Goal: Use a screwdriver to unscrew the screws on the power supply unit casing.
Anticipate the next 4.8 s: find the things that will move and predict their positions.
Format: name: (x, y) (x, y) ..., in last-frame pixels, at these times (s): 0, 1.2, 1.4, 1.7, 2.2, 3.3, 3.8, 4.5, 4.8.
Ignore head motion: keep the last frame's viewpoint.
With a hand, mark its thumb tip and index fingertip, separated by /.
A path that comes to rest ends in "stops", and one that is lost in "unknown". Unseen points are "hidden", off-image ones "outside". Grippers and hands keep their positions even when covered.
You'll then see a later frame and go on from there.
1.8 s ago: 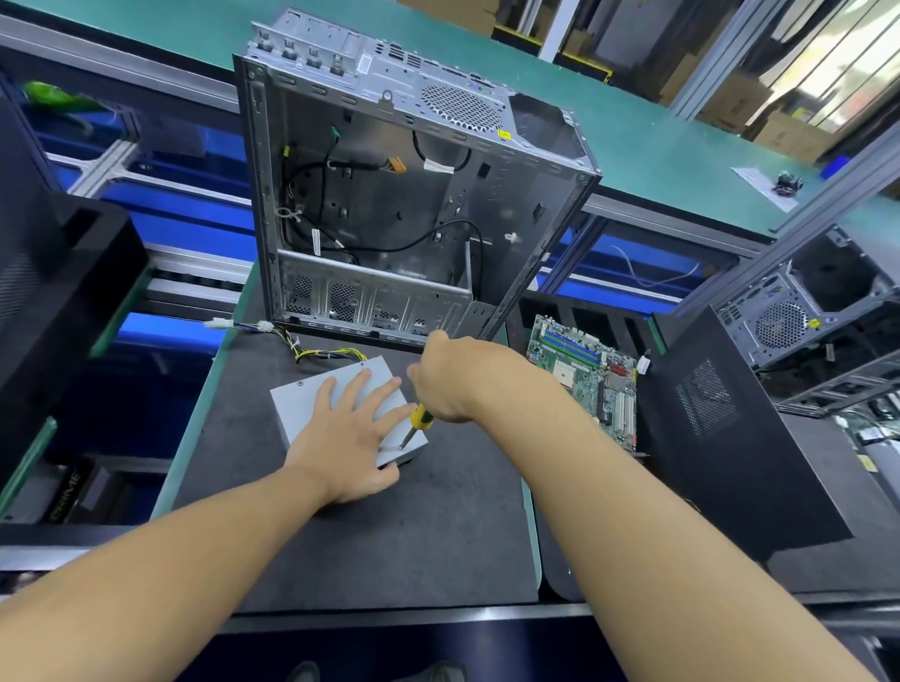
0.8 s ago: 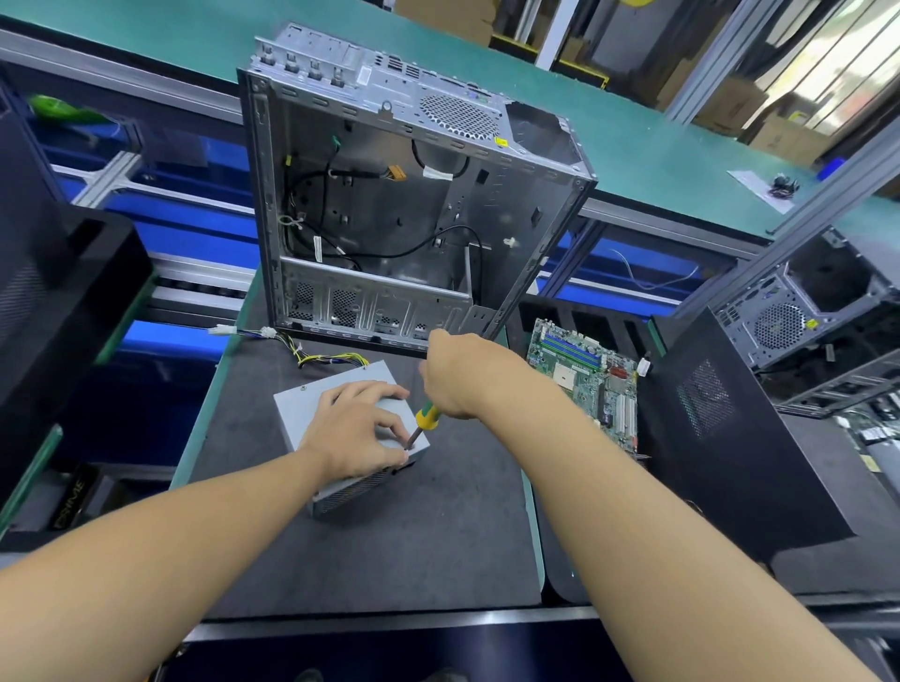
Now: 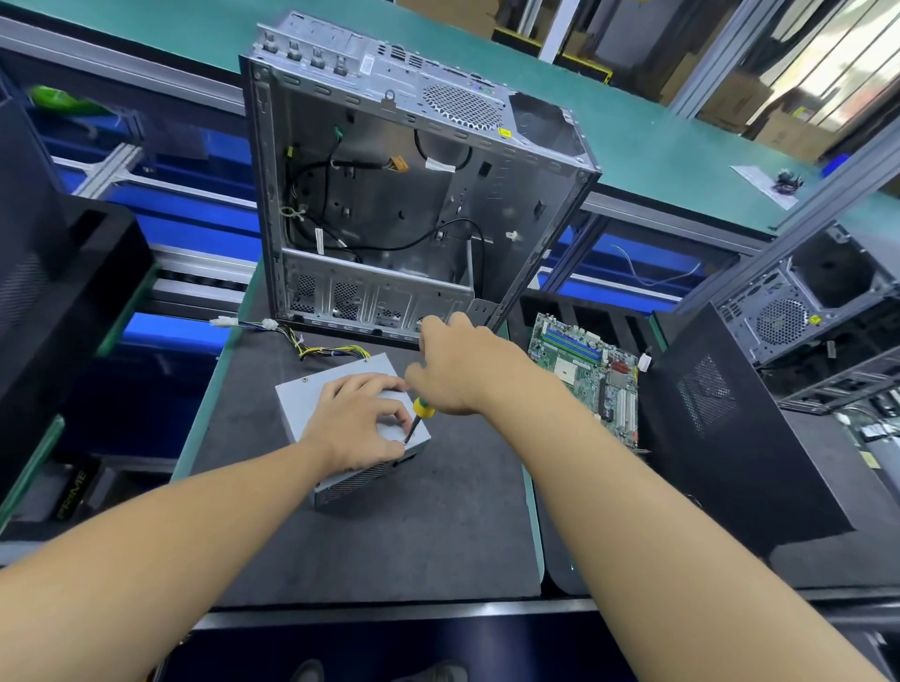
green and yellow screwdriver: (423, 408) (421, 412) (417, 415) (420, 410) (444, 391) (696, 495) (651, 442) (472, 383) (451, 391)
gray power supply unit: (350, 422) (340, 421) (342, 423) (344, 423) (361, 429) (653, 431) (653, 431) (419, 438) (385, 457)
left hand: (398, 449)/(409, 436) (400, 450)/(411, 435) (400, 448)/(412, 432) (399, 449)/(411, 434) (410, 438)/(405, 438) (621, 486)/(626, 499) (578, 446)/(561, 426) (417, 441)/(407, 375) (422, 397)/(351, 377)
right hand: (417, 362)/(432, 349) (423, 379)/(418, 355) (414, 386)/(419, 357) (429, 378)/(421, 354) (447, 360)/(451, 349) (713, 473)/(717, 466) (656, 407)/(676, 398) (475, 340)/(500, 331) (455, 344)/(477, 337)

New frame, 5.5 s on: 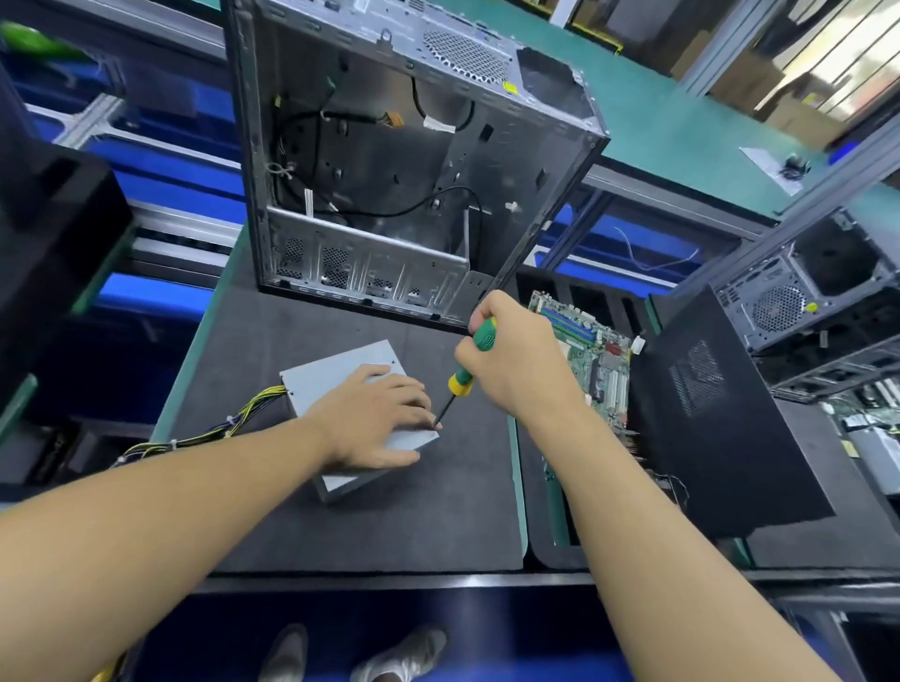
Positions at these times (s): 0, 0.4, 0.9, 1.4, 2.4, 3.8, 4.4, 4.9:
green and yellow screwdriver: (461, 381) (464, 387) (457, 399) (457, 402) (456, 407) (460, 375) (459, 379) (454, 388)
gray power supply unit: (357, 415) (371, 393) (383, 400) (382, 404) (380, 398) (500, 366) (524, 375) (595, 384)
left hand: (423, 448)/(435, 423) (435, 438)/(426, 433) (433, 445)/(431, 429) (429, 443)/(418, 432) (431, 441)/(419, 434) (429, 415)/(414, 410) (432, 413)/(419, 407) (433, 413)/(422, 411)
right hand: (470, 341)/(478, 333) (477, 352)/(483, 344) (434, 362)/(482, 357) (459, 366)/(469, 365) (449, 363)/(466, 367) (454, 342)/(448, 327) (450, 340)/(444, 323) (432, 335)/(441, 306)

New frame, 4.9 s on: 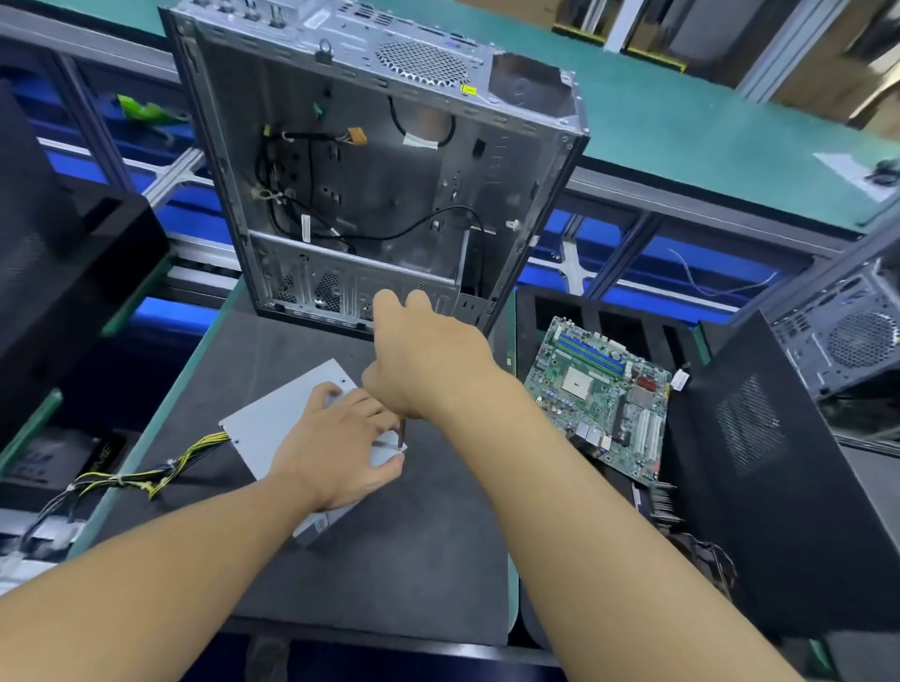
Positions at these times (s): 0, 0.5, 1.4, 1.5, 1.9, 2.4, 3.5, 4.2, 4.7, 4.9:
left hand: (404, 449)/(380, 447) (403, 445)/(380, 451) (404, 450)/(387, 441) (403, 450)/(385, 443) (403, 447)/(384, 444) (402, 449)/(392, 437) (402, 449)/(392, 436) (402, 448)/(389, 438) (402, 450)/(393, 434) (401, 450)/(386, 440)
right hand: (379, 362)/(390, 329) (387, 371)/(393, 352) (397, 345)/(412, 343) (404, 368)/(399, 355) (389, 357)/(397, 353) (400, 348)/(412, 347) (401, 354)/(402, 342) (390, 381)/(394, 354) (385, 362)/(396, 346) (397, 344)/(407, 336)

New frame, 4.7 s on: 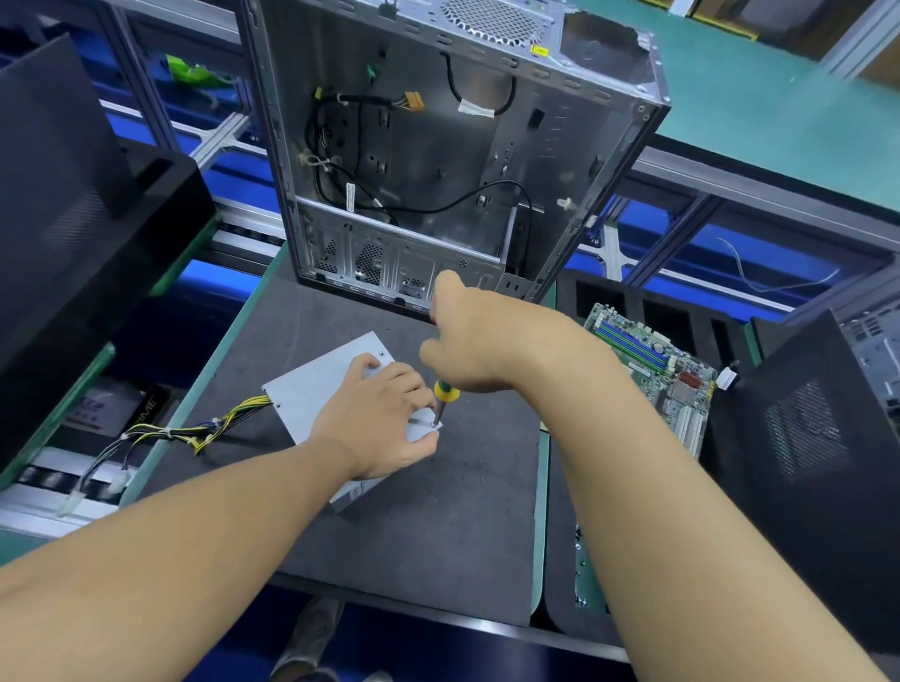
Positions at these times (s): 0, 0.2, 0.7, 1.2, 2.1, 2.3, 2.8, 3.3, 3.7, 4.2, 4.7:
left hand: (437, 428)/(428, 411) (437, 428)/(422, 417) (437, 428)/(428, 412) (438, 428)/(424, 416) (438, 428)/(426, 413) (438, 426)/(432, 408) (437, 428)/(427, 415) (436, 428)/(425, 417) (437, 428)/(424, 418) (436, 428)/(426, 415) (432, 428)/(407, 428)
right hand: (432, 339)/(444, 324) (444, 321)/(455, 313) (454, 337)/(460, 336) (462, 331)/(472, 330) (441, 350)/(454, 331) (421, 326)/(452, 327) (434, 320)/(465, 320) (444, 347)/(459, 328) (456, 361)/(457, 334) (449, 354)/(446, 336) (432, 374)/(428, 348)

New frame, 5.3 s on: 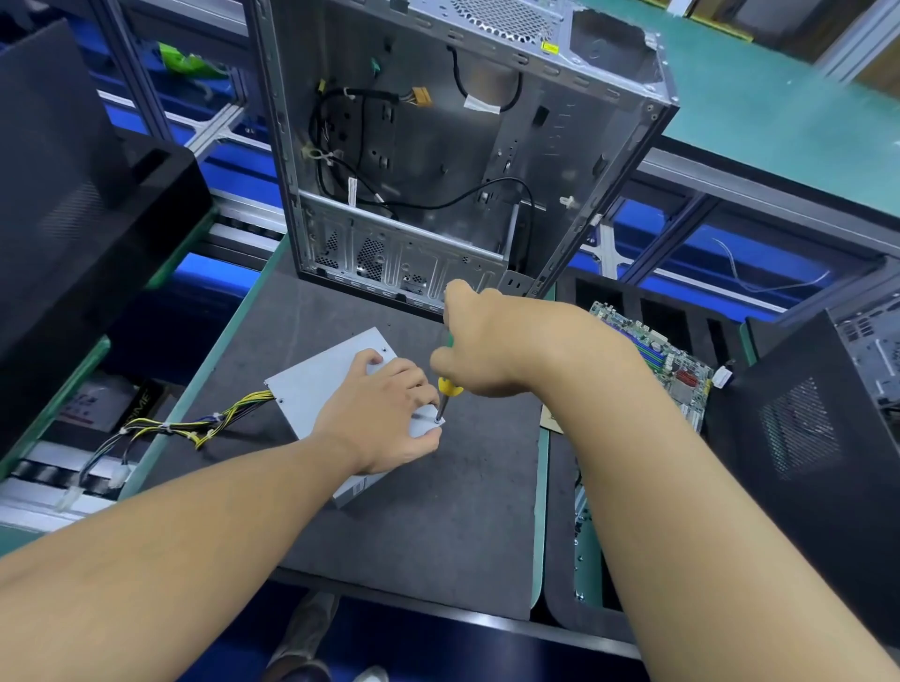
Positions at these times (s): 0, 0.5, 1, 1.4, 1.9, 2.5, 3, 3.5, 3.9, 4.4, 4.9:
green and yellow screwdriver: (449, 385) (444, 388) (448, 388) (455, 389) (450, 385) (448, 389) (451, 388) (461, 374) (554, 369) (680, 433) (568, 362)
gray power supply unit: (352, 409) (351, 408) (353, 410) (351, 409) (352, 409) (350, 409) (351, 409) (347, 411) (346, 404) (362, 389) (350, 405)
left hand: (441, 424)/(423, 415) (439, 423)/(422, 417) (440, 422)/(426, 411) (442, 423)/(424, 416) (441, 422)/(431, 407) (441, 423)/(431, 410) (441, 418)/(430, 412) (437, 414)/(428, 419) (442, 367)/(436, 396) (611, 436)/(579, 468) (434, 408)/(417, 400)
right hand: (439, 346)/(463, 332) (445, 356)/(447, 331) (444, 346)/(448, 325) (462, 352)/(454, 333) (448, 341)/(449, 325) (447, 353)/(448, 332) (441, 333)/(458, 323) (485, 335)/(468, 324) (567, 349)/(580, 341) (713, 395)/(717, 396) (590, 323)/(594, 322)

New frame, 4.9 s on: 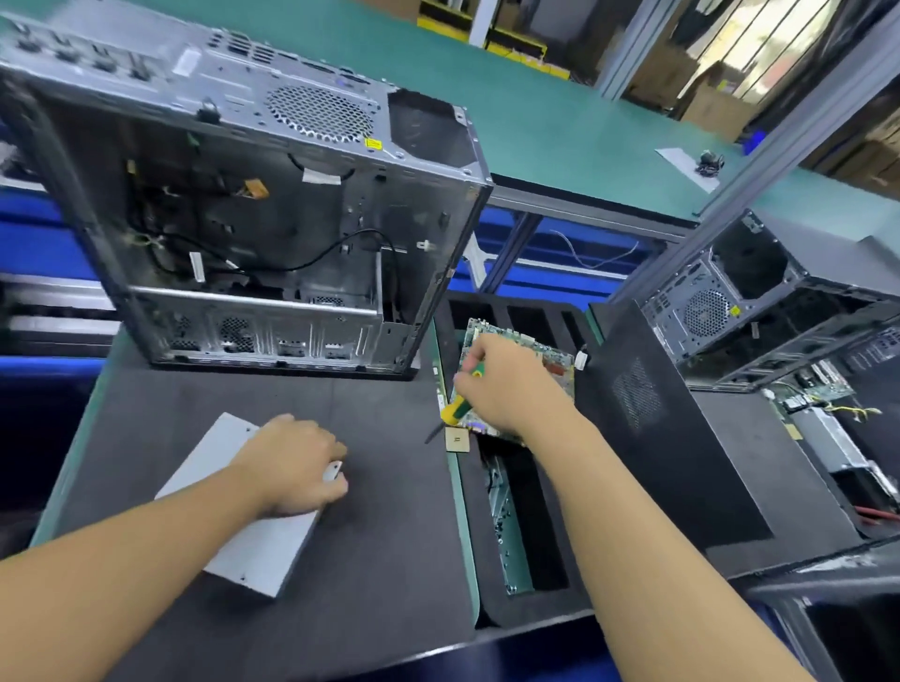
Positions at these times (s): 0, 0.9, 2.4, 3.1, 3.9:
green and yellow screwdriver: (454, 412) (325, 436) (296, 435) stops
gray power supply unit: (250, 502) (232, 453) stops
left hand: (341, 477)/(322, 471) (322, 468)/(332, 429) (289, 453)/(286, 427) (292, 448)/(291, 423) (287, 451)/(298, 426)
right hand: (464, 373)/(468, 371) (322, 395)/(333, 398) (276, 396)/(310, 389) (292, 403)/(316, 393) (291, 407)/(306, 386)

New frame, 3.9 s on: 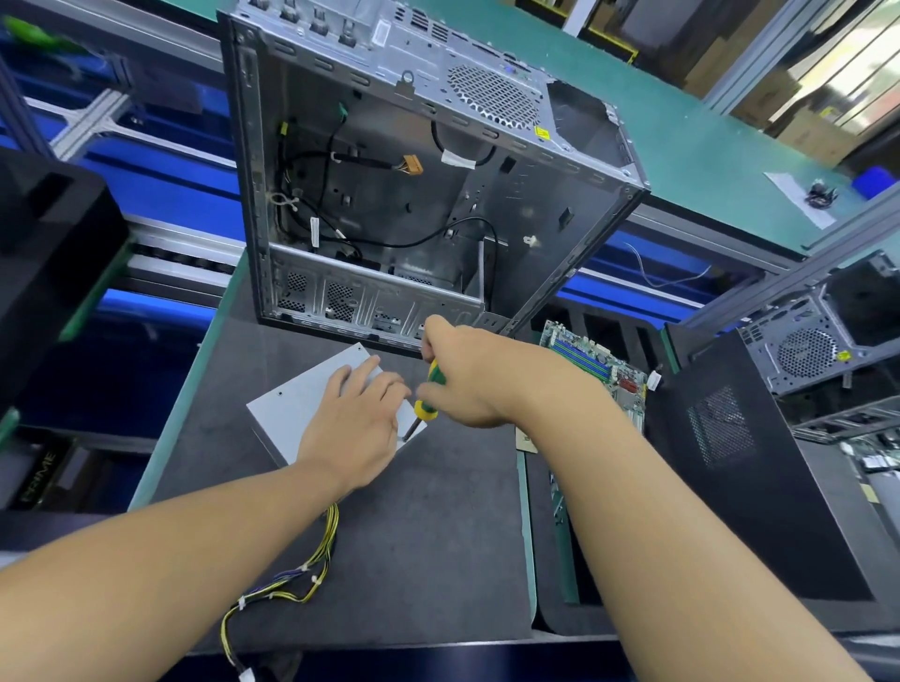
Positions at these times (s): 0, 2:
left hand: (382, 421)/(392, 399) (390, 426)/(396, 426)
right hand: (422, 381)/(434, 362) (418, 360)/(422, 348)

